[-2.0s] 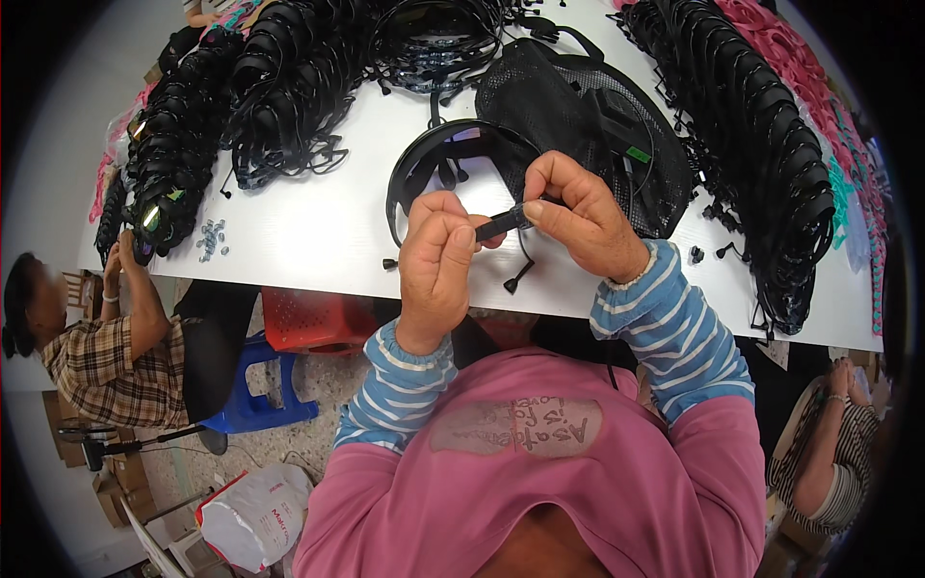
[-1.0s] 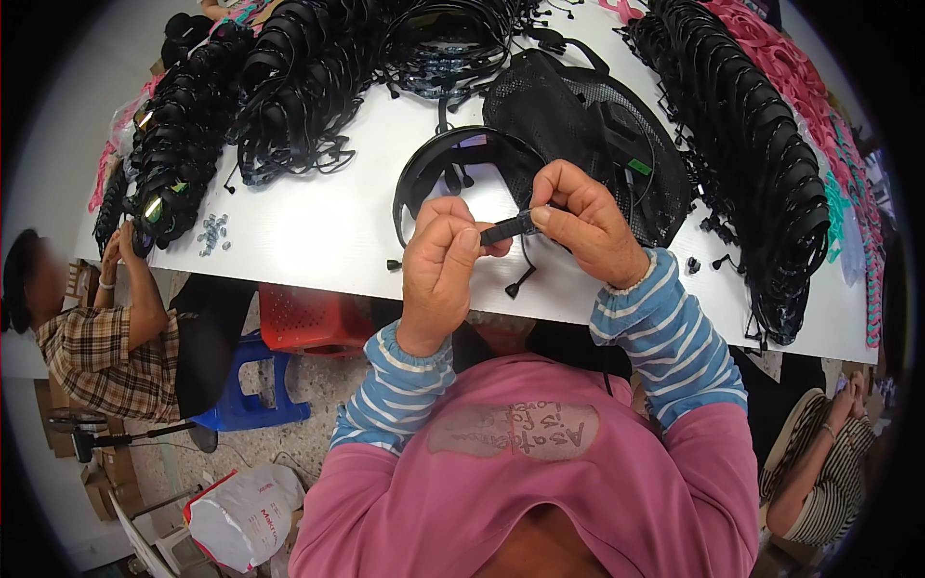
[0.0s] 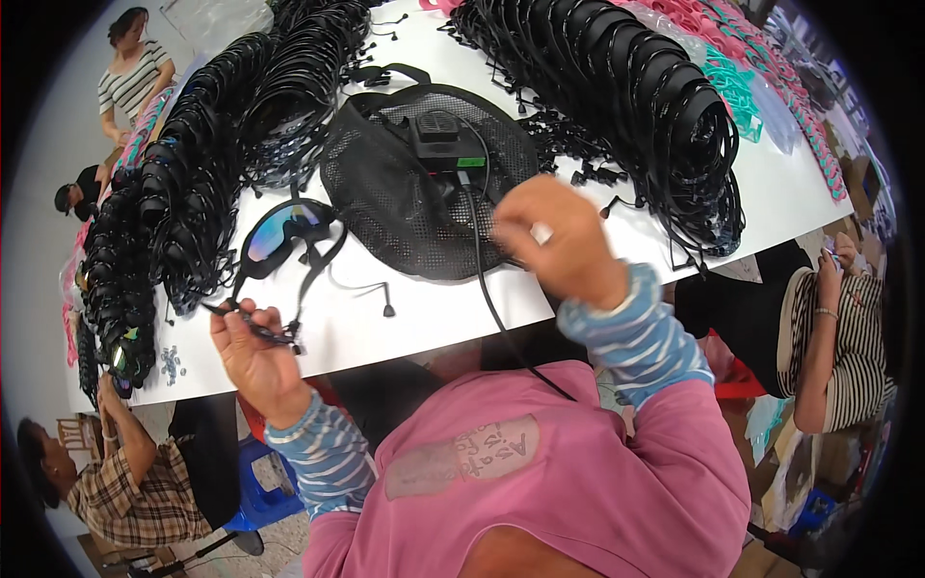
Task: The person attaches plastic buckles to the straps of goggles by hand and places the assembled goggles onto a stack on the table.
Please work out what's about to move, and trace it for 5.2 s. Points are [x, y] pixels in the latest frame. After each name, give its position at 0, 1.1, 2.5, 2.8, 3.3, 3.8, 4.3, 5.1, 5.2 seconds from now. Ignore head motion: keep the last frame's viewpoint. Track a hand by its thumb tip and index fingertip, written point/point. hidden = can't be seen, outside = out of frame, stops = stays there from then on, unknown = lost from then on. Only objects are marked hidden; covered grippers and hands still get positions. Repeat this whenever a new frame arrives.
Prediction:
black goggles with mirrored lens: [286, 236] [297, 228] [284, 223] [284, 227] [270, 234] [268, 234] [276, 230] [296, 234] [293, 235]
small black plastic buckle: hidden hidden [570, 156] [570, 153] [400, 227] [356, 256] [377, 226] [380, 279] [422, 247]
left hand: [228, 319]/[226, 307] [318, 309]/[331, 304] [322, 308]/[336, 303] [324, 311]/[336, 305] [346, 265]/[351, 252] [347, 259]/[366, 249] [337, 260]/[363, 255] [364, 274]/[388, 276] [359, 270]/[383, 273]
right hand: [501, 236]/[504, 223] [590, 168]/[588, 155] [575, 165]/[568, 145] [570, 165]/[564, 145] [410, 239]/[397, 216] [364, 266]/[349, 247] [376, 237]/[377, 205] [399, 283]/[392, 269] [440, 250]/[437, 231]

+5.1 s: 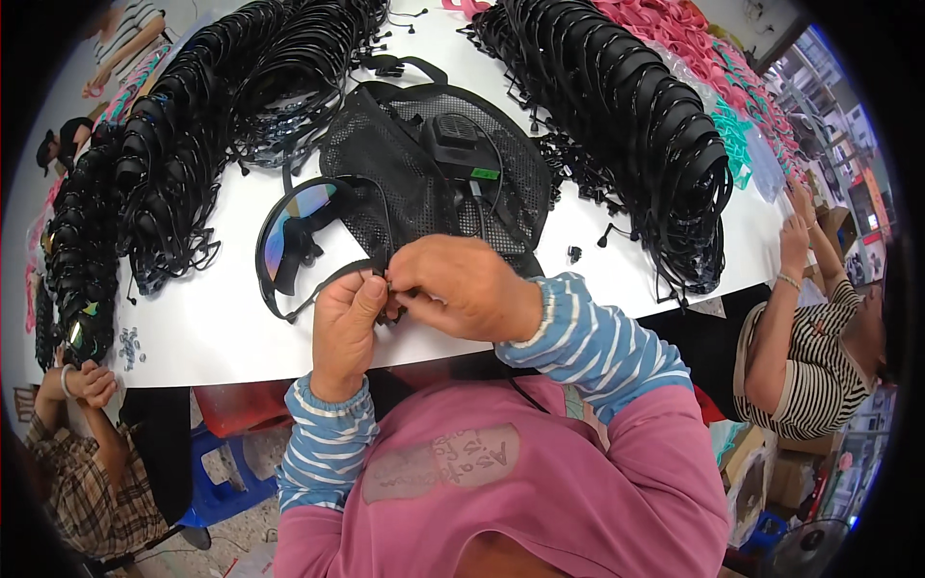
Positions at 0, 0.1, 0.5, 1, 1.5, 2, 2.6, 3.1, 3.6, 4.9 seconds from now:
black goggles with mirrored lens: [301, 224] [296, 225] [280, 225] [244, 233] [245, 247] stops
small black plastic buckle: [390, 286] [437, 258] [587, 180] [346, 244] [328, 283] [324, 275] [329, 274] [334, 278] [336, 273] [331, 246]
left hand: [371, 278]/[392, 283] [365, 273]/[387, 279] [301, 293]/[317, 281] [290, 304]/[297, 306] [317, 299]/[322, 311] [323, 288]/[327, 291] [338, 287]/[309, 268] [343, 292]/[306, 284] [341, 284]/[305, 286] [305, 291]/[281, 263]
right hand: [408, 292]/[408, 277] [454, 263]/[459, 244] [581, 188]/[588, 175] [349, 264]/[343, 233] [336, 310]/[323, 272] [327, 268]/[314, 262] [325, 267]/[336, 268] [328, 259]/[338, 272] [330, 255]/[339, 263] [340, 239]/[326, 222]

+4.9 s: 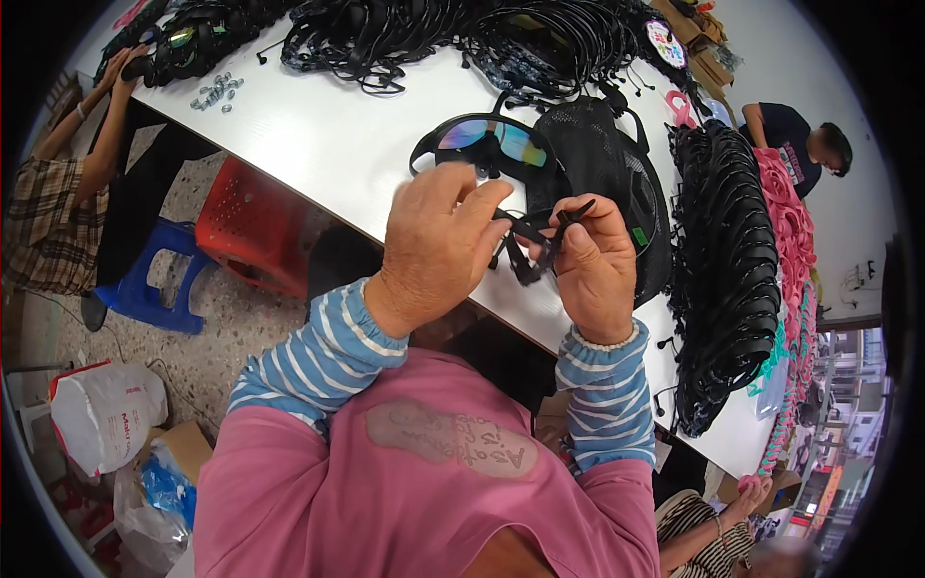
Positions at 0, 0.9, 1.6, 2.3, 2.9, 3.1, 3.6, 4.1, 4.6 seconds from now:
small black plastic buckle: [561, 223] [546, 248] [530, 255] [527, 267] [524, 269] [523, 274] [526, 270] [527, 249] [520, 251]
left hand: [496, 229]/[506, 193] [518, 246]/[516, 245] [524, 232]/[521, 255] [515, 266]/[508, 267] [505, 273]/[508, 267] [502, 280]/[505, 275] [501, 280]/[504, 278] [501, 250]/[503, 247] [494, 255]/[506, 242]
right hand: [576, 226]/[573, 204] [548, 268]/[554, 241] [527, 268]/[541, 246] [523, 277]/[538, 257] [520, 280]/[538, 257] [517, 284]/[537, 261] [517, 281]/[535, 259] [525, 261]/[541, 236] [522, 264]/[545, 244]

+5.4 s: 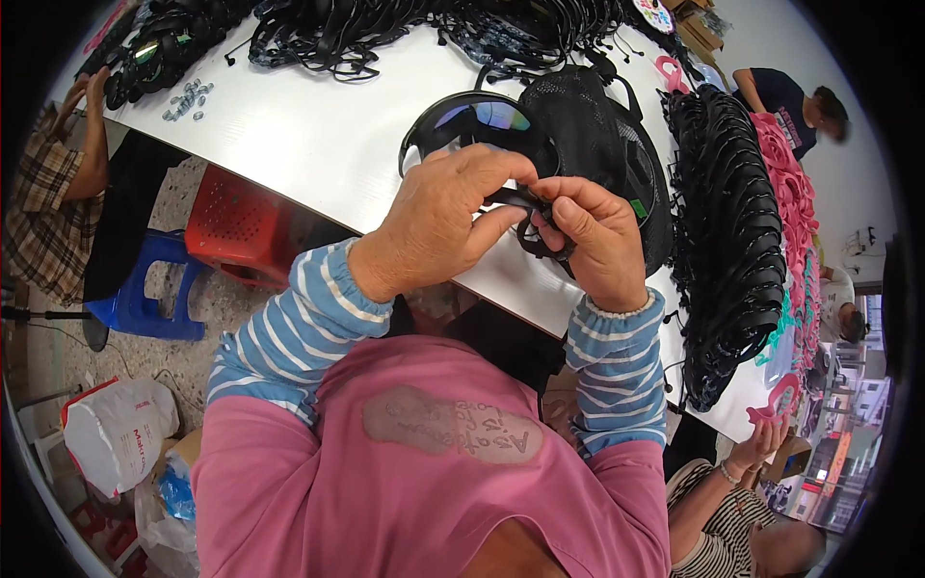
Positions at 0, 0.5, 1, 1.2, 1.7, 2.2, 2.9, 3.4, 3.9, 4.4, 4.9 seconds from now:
black goggles with mirrored lens: [477, 123] [481, 121] [500, 131] [510, 133] [523, 138] [505, 130] [492, 114] [507, 118] [532, 161] [519, 135] [495, 124]
small black plastic buckle: [536, 204] [548, 201] [555, 207] [564, 211] [562, 217] [560, 199] [537, 231] [528, 229] [511, 241] [505, 230] hidden
left hand: [517, 215]/[531, 177] [531, 198]/[535, 188] [537, 199]/[530, 199] [546, 203]/[538, 202] [549, 206]/[545, 205] [545, 198]/[543, 187] [495, 223]/[523, 217] [504, 225]/[513, 217] [492, 243]/[495, 229] [493, 230]/[493, 227] [431, 240]/[439, 223]
right hand: [559, 198]/[537, 192] [572, 185]/[548, 193] [569, 191]/[540, 211] [580, 193]/[552, 214] [575, 211]/[550, 229] [589, 193]/[555, 200] [535, 238]/[549, 215] [529, 246]/[548, 230] [506, 262]/[520, 245] [505, 256]/[532, 238] [540, 165]/[567, 148]

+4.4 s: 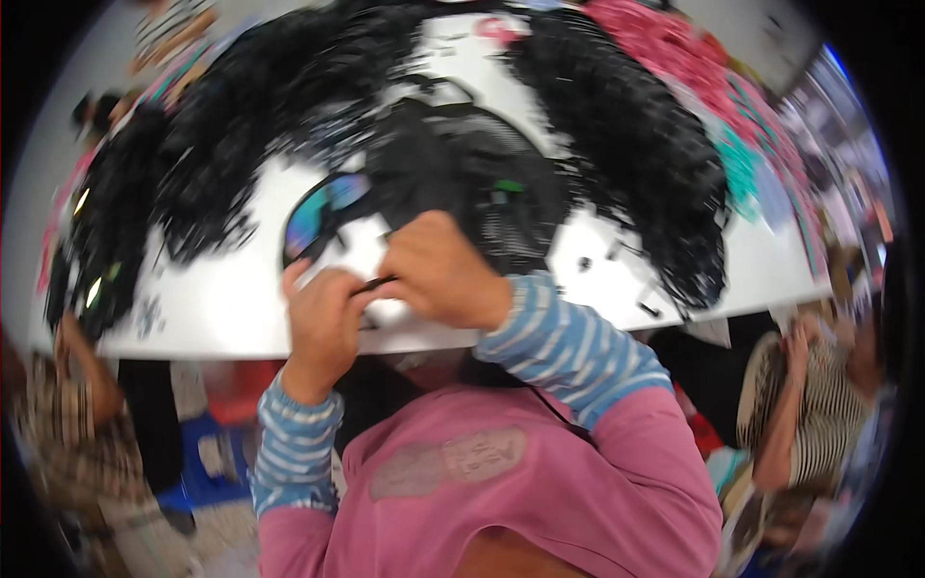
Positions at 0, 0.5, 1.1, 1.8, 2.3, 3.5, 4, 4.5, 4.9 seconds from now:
black goggles with mirrored lens: [327, 211] [320, 208] [437, 163] [707, 235] [705, 219] [691, 196] [697, 207] [712, 219] [712, 219]
left hand: [362, 291]/[359, 290] [337, 325]/[329, 310] [420, 432]/[413, 427] [654, 245]/[637, 228] [689, 247]/[636, 204] [670, 210]/[640, 168] [671, 218]/[636, 173] [420, 212]/[414, 189] [357, 207]/[353, 197]
right hand: [378, 306]/[392, 277] [379, 209]/[393, 177] [539, 152]/[547, 129] [734, 225]/[737, 215] [718, 200]/[727, 195] [704, 189]/[723, 162] [705, 203]/[734, 186] [706, 208]/[726, 199] [701, 200]/[728, 196]

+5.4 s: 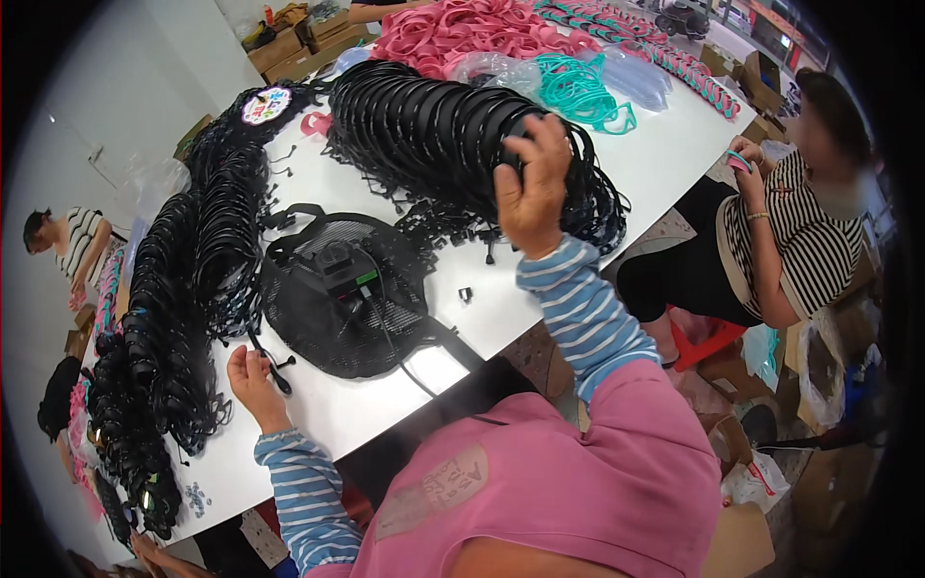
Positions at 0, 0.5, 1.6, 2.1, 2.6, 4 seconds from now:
left hand: [251, 352]/[246, 346] [262, 357]/[263, 353] [246, 382]/[252, 376] [245, 367]/[250, 361] [248, 354]/[251, 347] [236, 319]/[227, 310]
right hand: [501, 167]/[514, 144] [451, 217]/[456, 211] [446, 254]/[454, 254] [445, 245]/[449, 239] [471, 528]/[447, 516] [341, 379]/[330, 382]

